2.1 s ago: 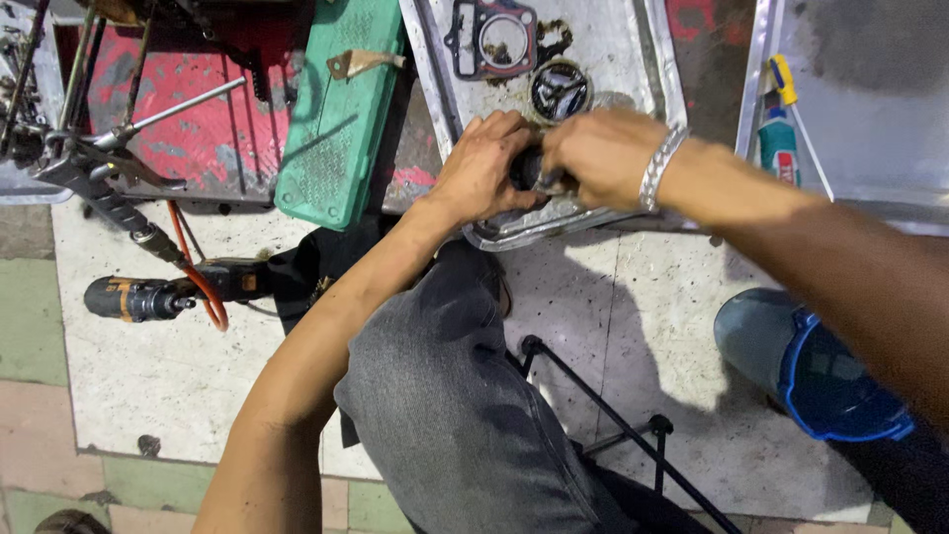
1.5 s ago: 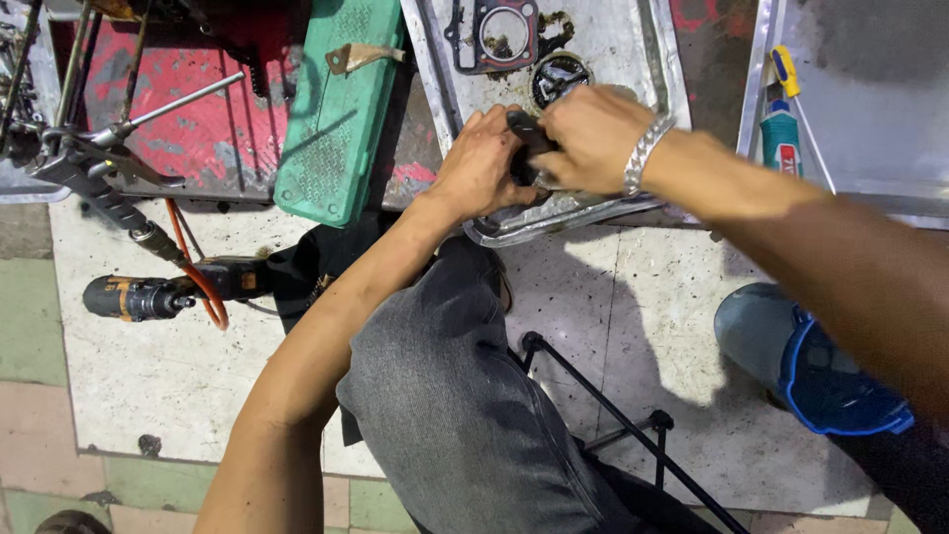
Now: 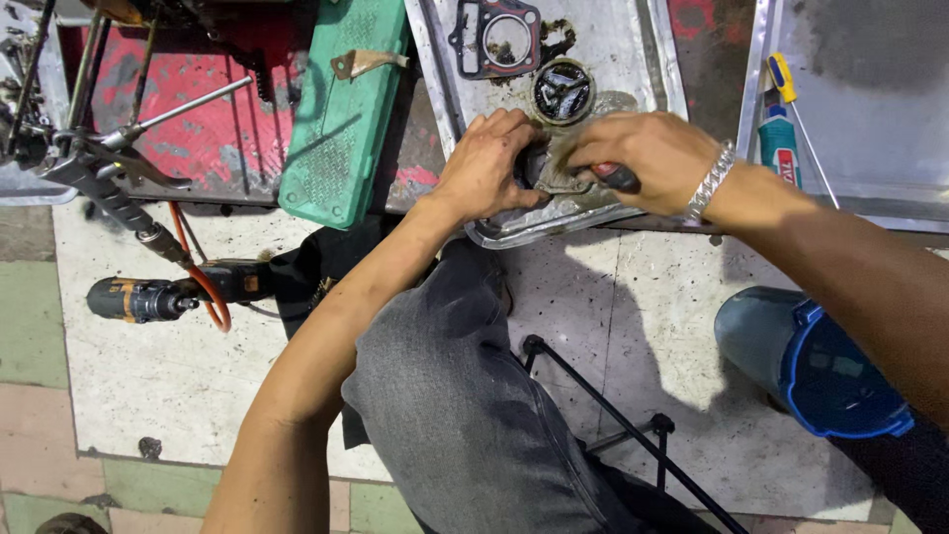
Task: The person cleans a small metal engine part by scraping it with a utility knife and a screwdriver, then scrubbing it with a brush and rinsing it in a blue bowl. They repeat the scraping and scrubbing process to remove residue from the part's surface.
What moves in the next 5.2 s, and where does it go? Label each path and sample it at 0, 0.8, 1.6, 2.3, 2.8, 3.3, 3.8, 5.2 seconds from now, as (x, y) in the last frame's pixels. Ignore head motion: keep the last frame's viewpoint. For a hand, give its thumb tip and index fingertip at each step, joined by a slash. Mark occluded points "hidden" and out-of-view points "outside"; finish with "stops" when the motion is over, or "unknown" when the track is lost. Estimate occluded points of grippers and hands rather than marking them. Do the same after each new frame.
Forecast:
small finned metal engine cover: (558, 166) (536, 172) (558, 169) (557, 172) (555, 171) stops
paintbrush with black and red handle: (605, 174) (534, 169) (564, 132) (575, 144) (557, 155) (569, 145) (544, 138) (566, 143)
right hand: (610, 179)/(572, 164) (540, 186)/(528, 162) (570, 157)/(594, 143) (569, 158)/(566, 149) (590, 162)/(557, 143) (574, 165)/(583, 149) (547, 166)/(579, 156) (572, 173)/(595, 171)

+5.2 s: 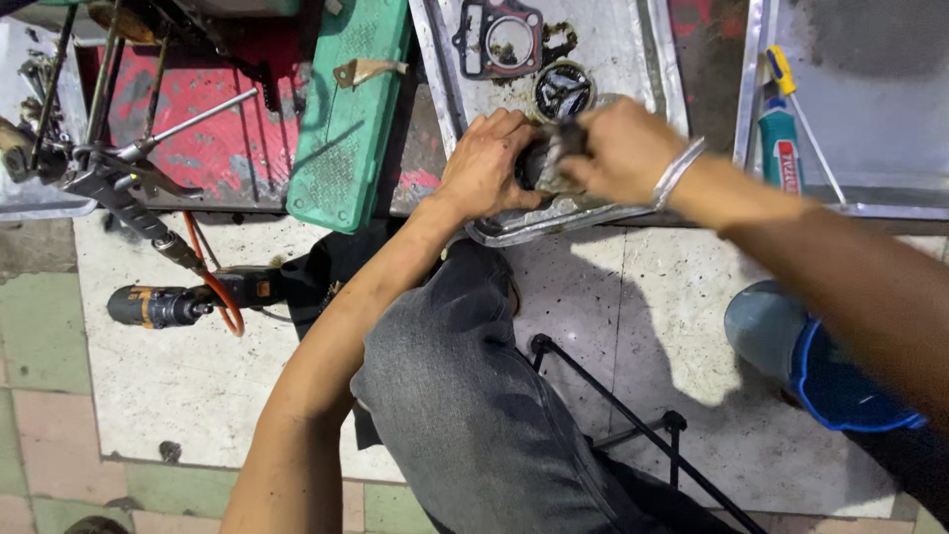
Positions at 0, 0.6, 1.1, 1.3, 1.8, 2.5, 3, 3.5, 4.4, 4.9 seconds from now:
small finned metal engine cover: (553, 166) (546, 164) (558, 166) (553, 169) (554, 166) (547, 166) (544, 167) (539, 167) (534, 159) (551, 157)
paintbrush with black and red handle: (569, 139) (547, 153) (566, 131) (558, 131) (613, 128) (631, 158) (607, 135) (594, 131) (549, 128) (605, 102)
right hand: (577, 169)/(599, 167) (552, 175)/(566, 172) (584, 157)/(604, 142) (581, 163)/(599, 153) (601, 138)/(600, 137) (602, 162)/(609, 170) (578, 139)/(583, 145) (561, 153)/(569, 141) (527, 153)/(544, 148) (569, 117)/(576, 103)

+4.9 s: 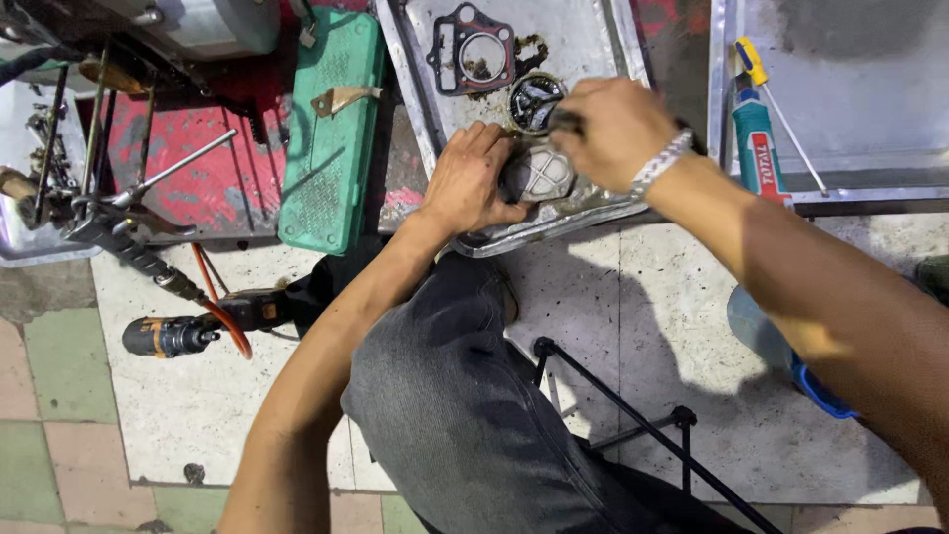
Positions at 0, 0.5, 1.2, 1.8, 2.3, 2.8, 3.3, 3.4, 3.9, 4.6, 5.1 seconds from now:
small finned metal engine cover: (540, 172) (551, 127) (789, 297) (689, 299) (688, 281) (748, 304) (769, 318) (774, 319) (754, 317) (772, 264) (196, 324)
paintbrush with black and red handle: (568, 122) (617, 124) (456, 161) stops
left hand: (522, 215)/(509, 151) (538, 101)/(529, 151) (806, 286)/(755, 306) (742, 299)/(707, 298) (690, 282)/(688, 265) (727, 303)/(722, 281) (737, 313)/(743, 294) (738, 318)/(745, 294) (725, 300)/(722, 295) (774, 260)/(751, 239) (173, 326)/(184, 302)
right hand: (551, 134)/(557, 120) (609, 170)/(590, 126) (761, 358)/(758, 327) (715, 271)/(694, 270) (682, 286)/(699, 268) (752, 327)/(754, 284) (775, 353)/(763, 306) (780, 356)/(767, 306) (769, 342)/(741, 313) (750, 295)/(774, 269) (257, 241)/(252, 213)

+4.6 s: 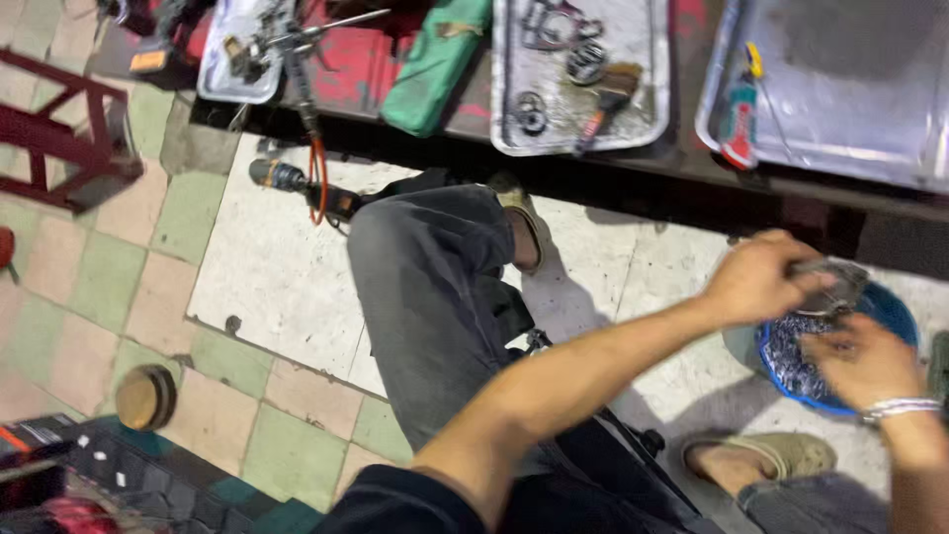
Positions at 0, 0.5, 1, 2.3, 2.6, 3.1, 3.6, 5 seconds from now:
small finned metal engine cover: (827, 286) (334, 191) (303, 236) (403, 179) (512, 187) (466, 207) (434, 198) (450, 224)
air blow gun with orange hose: (294, 59) (294, 59) (139, 96) (642, 319) (540, 462) (400, 495) (433, 306) (378, 272)
left hand: (830, 280)/(810, 264) (322, 182)/(331, 176) (289, 223)/(303, 221) (400, 168)/(393, 150) (525, 196)/(515, 163) (484, 213)/(466, 179) (449, 186)/(458, 191) (458, 216)/(455, 203)
right hand: (804, 341)/(835, 325) (391, 160)/(394, 142) (290, 99)/(301, 102) (700, 259)/(697, 226) (599, 307)/(588, 259) (519, 246)/(512, 214) (533, 213)/(540, 224) (483, 237)/(505, 232)

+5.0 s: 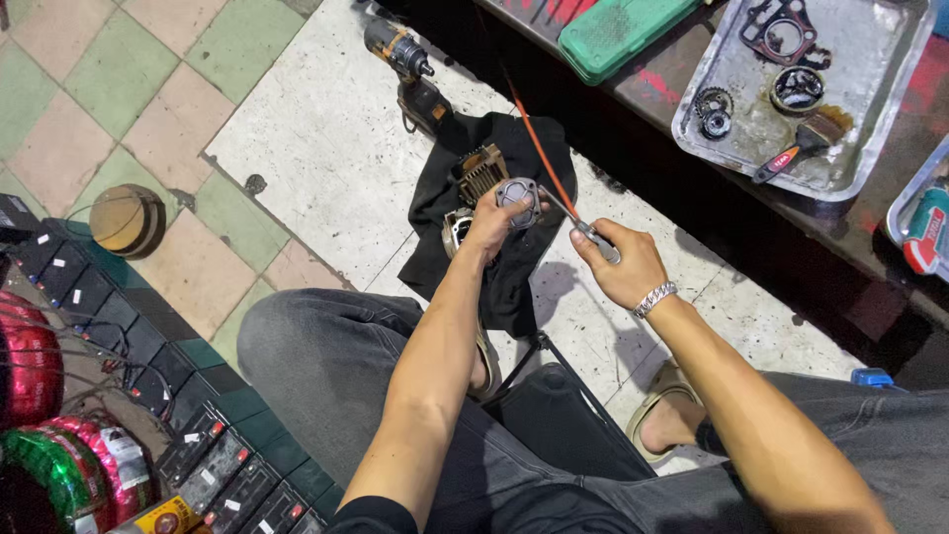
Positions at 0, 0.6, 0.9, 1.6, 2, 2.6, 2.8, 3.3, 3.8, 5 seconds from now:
air blow gun with orange hose: (598, 242) (575, 257) (566, 245) (580, 243) (571, 253) (561, 248) (564, 244) (589, 227) (587, 243) (576, 238)
left hand: (531, 199)/(532, 185) (495, 177)/(534, 181) (504, 186)/(537, 183) (492, 177)/(526, 182) (490, 177)/(525, 181) (494, 181)/(530, 186) (500, 184)/(535, 187) (491, 185)/(522, 180) (500, 184)/(521, 186) (493, 179)/(534, 187)
right hand: (573, 238)/(586, 243) (547, 253)/(569, 256) (538, 244)/(559, 240) (552, 238)/(570, 244) (545, 251)/(566, 256) (534, 248)/(556, 253) (535, 243)/(552, 249) (564, 218)/(571, 233) (559, 236)/(569, 261) (548, 233)/(568, 255)

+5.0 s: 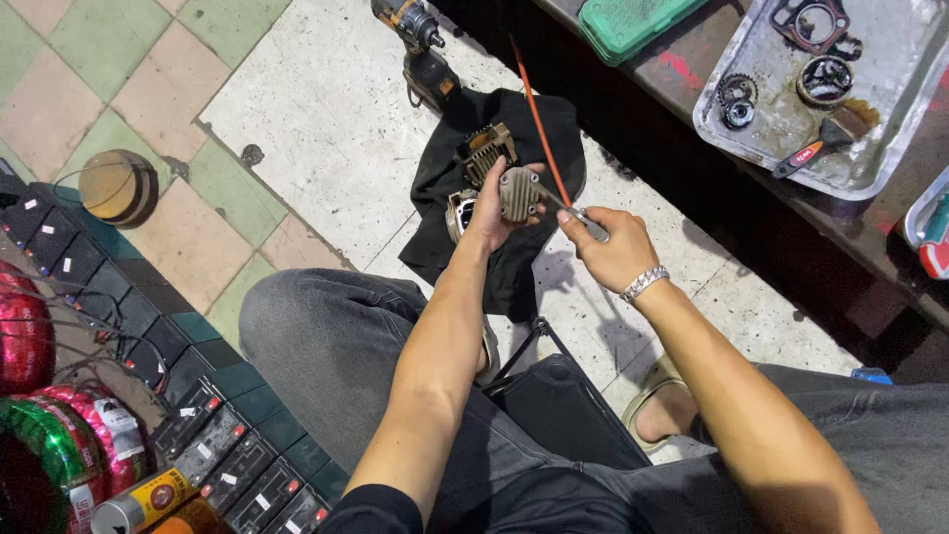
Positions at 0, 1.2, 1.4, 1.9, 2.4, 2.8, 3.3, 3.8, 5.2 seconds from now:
air blow gun with orange hose: (589, 224) (568, 247) (565, 244) (571, 234) (575, 233) (579, 230) (566, 243) stops
left hand: (501, 158)/(544, 168) (485, 156)/(530, 161) (488, 156)/(533, 161) (496, 159)/(536, 165) (486, 155)/(528, 159) (485, 154)/(527, 159) (484, 154)/(527, 155) (485, 152)/(529, 155) (500, 161)/(516, 168)
right hand: (560, 218)/(578, 242) (538, 242)/(559, 257) (534, 243)/(555, 249) (542, 229)/(563, 239) (546, 229)/(570, 238) (550, 223)/(571, 224) (537, 241)/(563, 254) (529, 245)/(552, 253) (532, 240)/(558, 241)

